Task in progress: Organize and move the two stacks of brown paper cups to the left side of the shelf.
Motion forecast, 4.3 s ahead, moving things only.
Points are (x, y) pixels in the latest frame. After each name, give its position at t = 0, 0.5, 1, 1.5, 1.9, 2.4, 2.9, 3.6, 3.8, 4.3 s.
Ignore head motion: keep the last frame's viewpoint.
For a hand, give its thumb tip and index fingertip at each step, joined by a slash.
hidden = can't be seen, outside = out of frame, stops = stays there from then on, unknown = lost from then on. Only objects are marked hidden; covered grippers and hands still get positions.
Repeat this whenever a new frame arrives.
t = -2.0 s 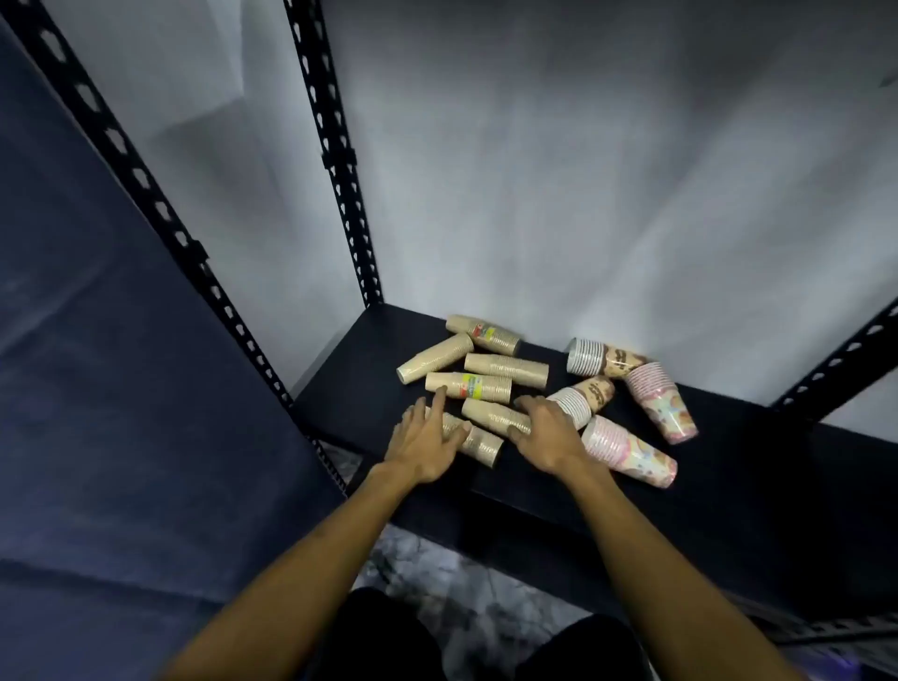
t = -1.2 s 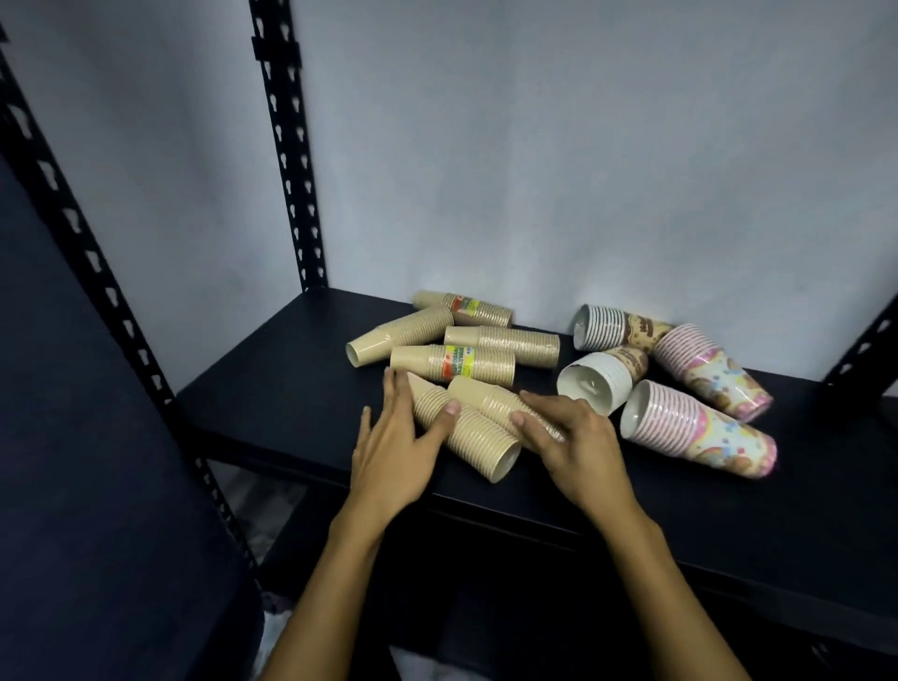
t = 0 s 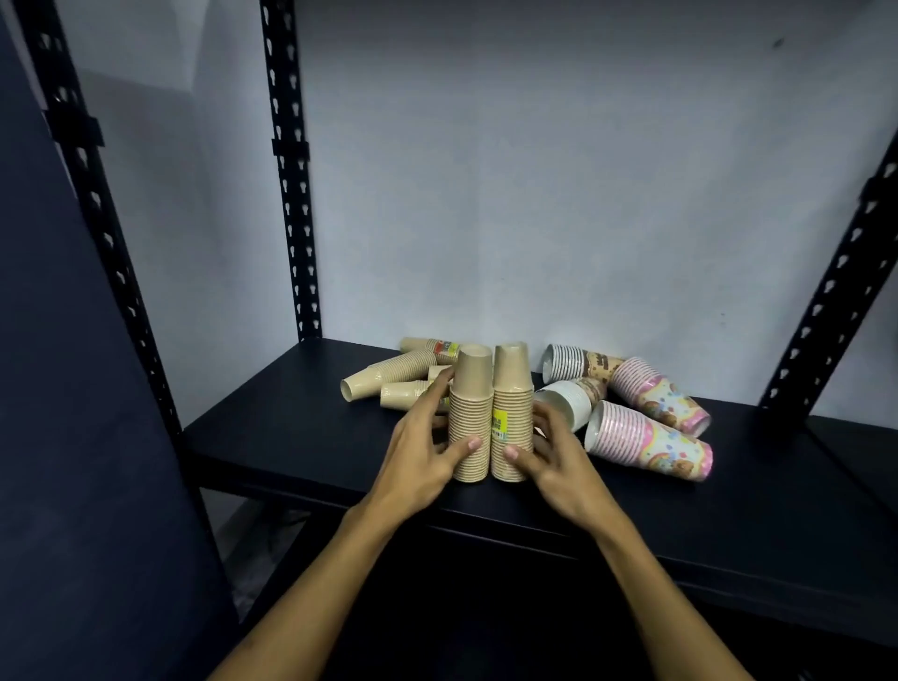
stack of brown paper cups: (471, 413) (471, 411) (468, 410) (466, 414) (467, 414) (467, 414) (461, 418) (293, 396) (265, 389) (247, 375)
stack of brown paper cups: (512, 411) (516, 414) (513, 413) (510, 417) (511, 416) (513, 419) (506, 421) (342, 390) (313, 383) (292, 369)
left hand: (481, 441)/(456, 367) (493, 455)/(456, 401) (460, 453)/(449, 403) (481, 455)/(458, 412) (473, 451)/(461, 411) (476, 461)/(458, 412) (472, 464)/(456, 407) (314, 436)/(291, 389) (287, 426)/(263, 384) (257, 412)/(235, 394)
right hand: (509, 455)/(519, 407) (495, 457)/(521, 407) (501, 459)/(514, 418) (488, 461)/(511, 410) (504, 464)/(509, 423) (500, 467)/(508, 422) (479, 463)/(498, 415) (323, 429)/(346, 394) (296, 422)/(319, 393) (281, 405)/(300, 387)

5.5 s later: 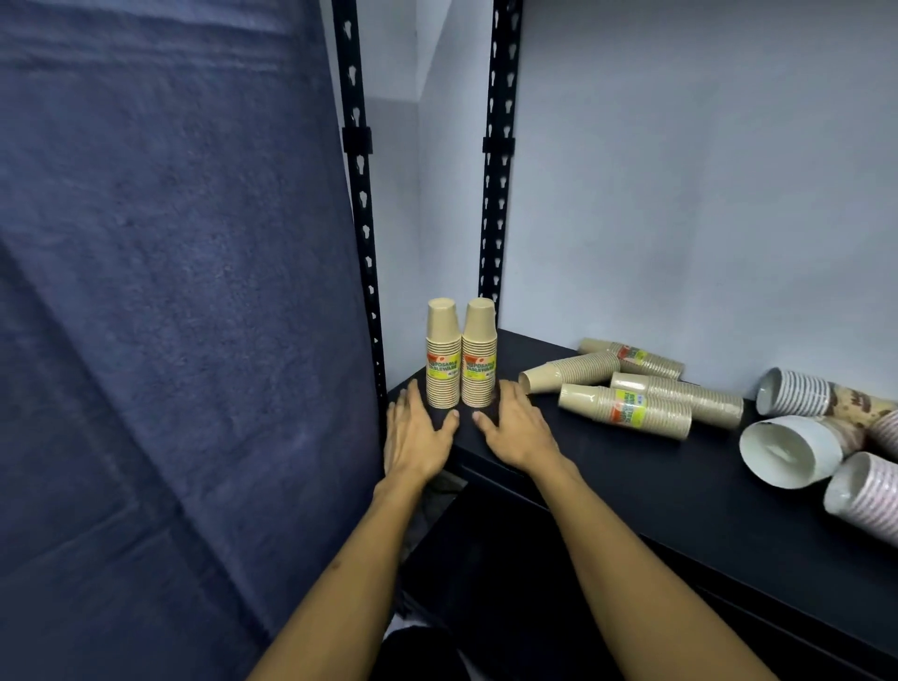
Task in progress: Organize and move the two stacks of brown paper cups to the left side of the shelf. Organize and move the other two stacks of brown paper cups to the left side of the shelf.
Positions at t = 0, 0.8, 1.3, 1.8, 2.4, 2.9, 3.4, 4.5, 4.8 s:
stack of brown paper cups: (626, 410) (626, 410) (626, 410) (626, 410) (654, 412) (650, 400) (675, 393) (666, 398) (664, 398)
left hand: (452, 410)/(409, 382) (572, 471)/(540, 433) (606, 451)/(581, 419) (613, 421)/(611, 389) (569, 396)/(564, 362) (569, 371)/(539, 335) (602, 364)/(569, 329) (589, 436)/(562, 392) (591, 437)/(565, 397)
right hand: (475, 414)/(497, 389) (619, 490)/(629, 459) (654, 486)/(671, 473) (651, 437)/(666, 395) (661, 434)/(670, 399) (654, 429)/(663, 394) (656, 421)/(661, 398) (630, 447)/(646, 409) (626, 445)/(645, 412)

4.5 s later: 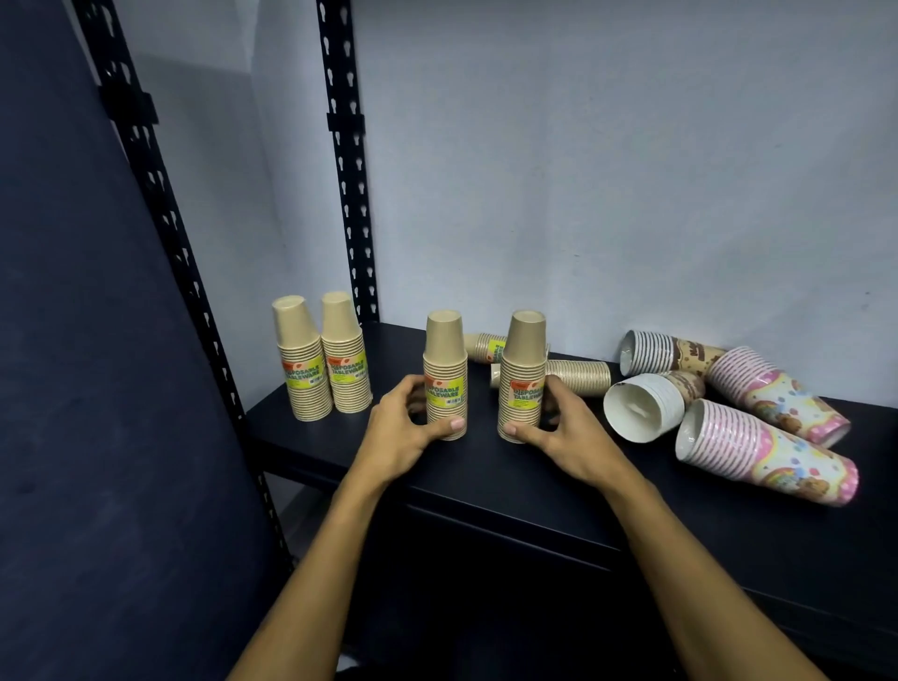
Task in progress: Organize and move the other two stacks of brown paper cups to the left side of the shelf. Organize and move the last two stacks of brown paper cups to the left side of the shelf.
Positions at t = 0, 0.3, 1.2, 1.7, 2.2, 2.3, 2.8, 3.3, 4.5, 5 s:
stack of brown paper cups: (445, 375) (445, 375) (418, 388) (328, 389) (311, 379) stops
stack of brown paper cups: (523, 376) (521, 376) (463, 383) (375, 380) (361, 370) stops
stack of brown paper cups: (487, 348) (487, 348) (487, 348) (487, 348) (487, 348) (487, 348) (487, 348) (487, 348) (505, 349) (503, 338)
stack of brown paper cups: (561, 376) (561, 376) (561, 376) (561, 376) (561, 376) (561, 376) (561, 376) (561, 376) (536, 377) (552, 345)
left hand: (464, 425)/(436, 383) (466, 426)/(440, 388) (439, 442)/(412, 405) (356, 435)/(326, 399) (339, 426)/(305, 396) (338, 426)/(305, 400) (338, 419)/(297, 403) (408, 451)/(361, 416) (488, 334)/(454, 339) (495, 326)/(476, 289)
right hand: (505, 429)/(518, 388) (501, 428)/(518, 391) (440, 439)/(463, 398) (359, 429)/(386, 393) (344, 420)/(374, 393) (347, 417)/(375, 396) (351, 424)/(385, 403) (492, 461)/(492, 439) (548, 404)/(544, 364) (551, 362)/(562, 336)

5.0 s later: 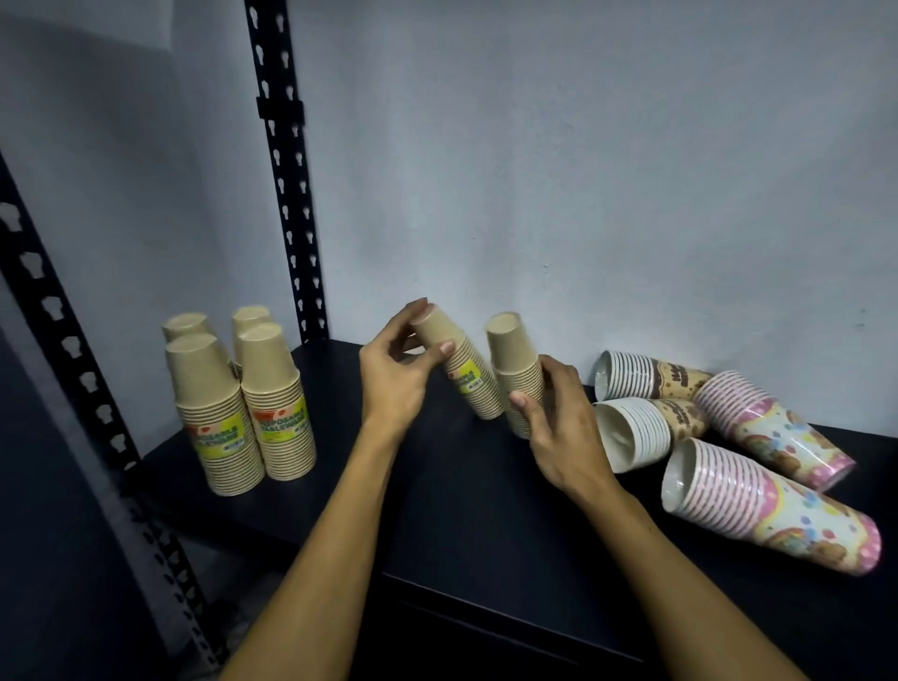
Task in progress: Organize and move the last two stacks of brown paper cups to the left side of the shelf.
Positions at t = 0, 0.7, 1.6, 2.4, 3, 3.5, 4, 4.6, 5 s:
stack of brown paper cups: (460, 362) (476, 363) (467, 378) (468, 383) (467, 384) (457, 398) (299, 453) (240, 440) (246, 430)
stack of brown paper cups: (516, 374) (518, 376) (518, 385) (517, 386) (516, 387) (509, 399) (363, 442) (307, 424) (309, 418)
left hand: (450, 349)/(428, 306) (484, 392)/(469, 343) (476, 429)/(457, 383) (486, 435)/(456, 392) (482, 440)/(454, 398) (476, 458)/(447, 410) (337, 511)/(307, 451) (289, 494)/(198, 449) (287, 483)/(203, 437)
right hand: (515, 392)/(529, 361) (505, 410)/(528, 372) (488, 436)/(511, 385) (488, 435)/(511, 386) (492, 444)/(511, 392) (485, 465)/(498, 410) (347, 515)/(364, 440) (296, 483)/(326, 436) (301, 474)/(328, 438)

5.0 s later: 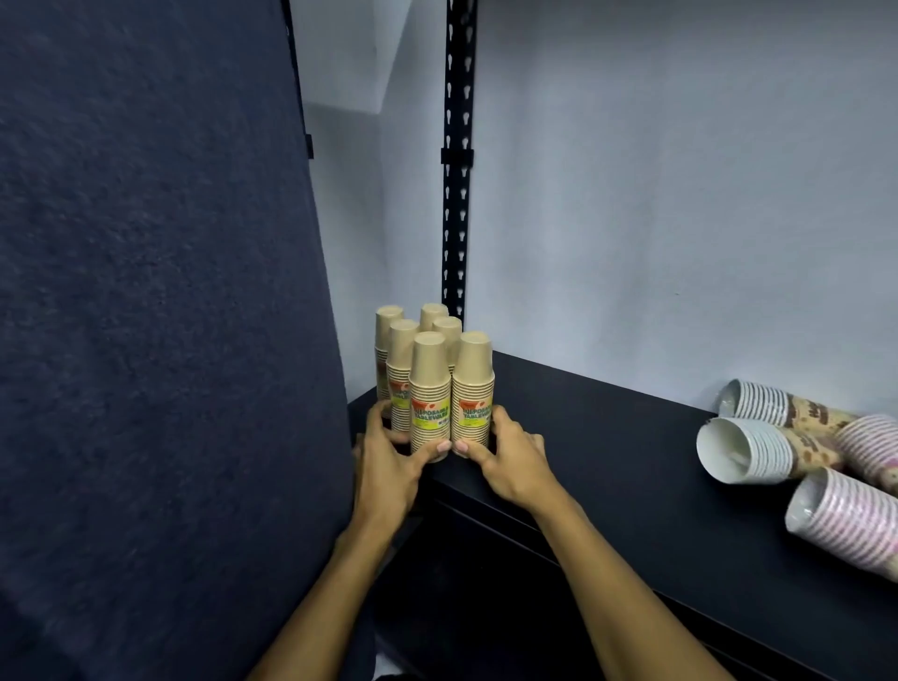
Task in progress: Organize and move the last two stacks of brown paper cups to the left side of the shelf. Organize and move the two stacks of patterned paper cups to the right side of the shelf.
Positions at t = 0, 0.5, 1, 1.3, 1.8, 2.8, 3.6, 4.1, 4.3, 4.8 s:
stack of brown-patterned birthday cups: (768, 451) (768, 451) (768, 451) (768, 451) (768, 451) (822, 478) (871, 501) (882, 505) stops
stack of pink patterned cups: (849, 522) (849, 522) (849, 522) (849, 522) (849, 522) (894, 539) outside outside outside outside
left hand: (450, 441)/(392, 399) (439, 463)/(379, 425) (551, 511)/(535, 486) (650, 528)/(636, 494) (815, 488)/(768, 423) (819, 461)/(790, 457) (881, 578)/(831, 484) outside/(847, 483) outside/(848, 485) outside/(858, 489)
right hand: (457, 438)/(475, 416) (470, 451)/(492, 429) (612, 514)/(623, 482) (730, 582)/(724, 542) outside outside outside outside outside outside

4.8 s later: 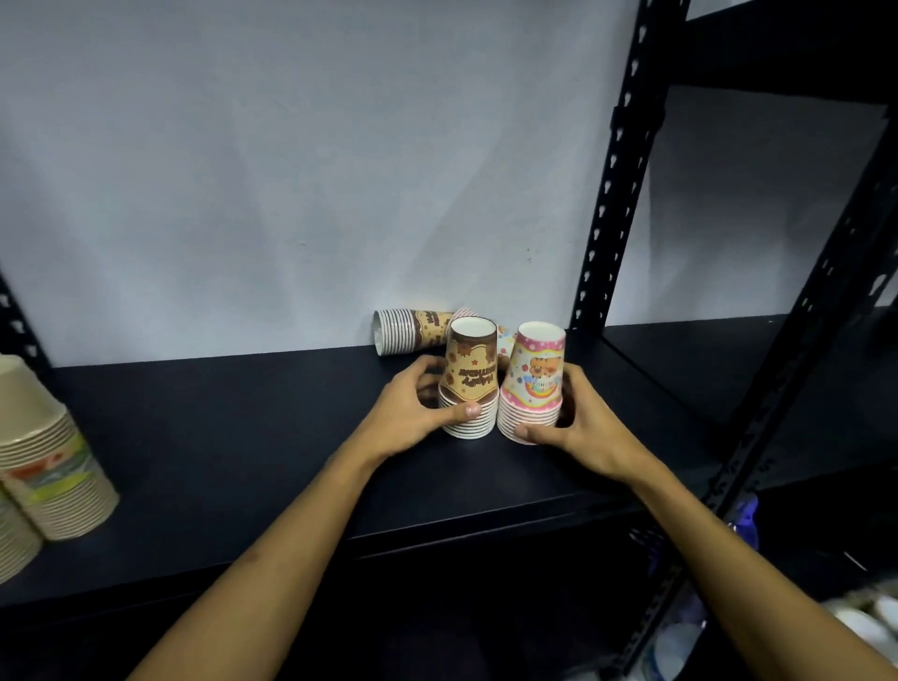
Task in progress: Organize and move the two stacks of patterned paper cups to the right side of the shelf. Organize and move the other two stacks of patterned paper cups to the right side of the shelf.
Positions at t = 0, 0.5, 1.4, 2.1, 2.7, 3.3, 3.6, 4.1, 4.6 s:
stack of brown-patterned birthday cups: (470, 376) (472, 377) (553, 368) (581, 351) stops
stack of pink patterned cups: (533, 382) (538, 383) (619, 379) (641, 362) stops
left hand: (482, 414)/(457, 368) (483, 411)/(462, 368) (553, 406)/(526, 371) (575, 377)/(553, 350) (577, 380)/(553, 352) (577, 416)/(544, 364) (560, 441)/(532, 410) (464, 400)/(431, 367) (423, 355)/(404, 307)
right hand: (521, 437)/(541, 371) (521, 431)/(547, 367) (603, 427)/(632, 383) (629, 400)/(652, 367) (626, 399)/(653, 372) (626, 426)/(663, 415) (610, 445)/(632, 439) (502, 427)/(511, 410) (482, 376)/(491, 326)

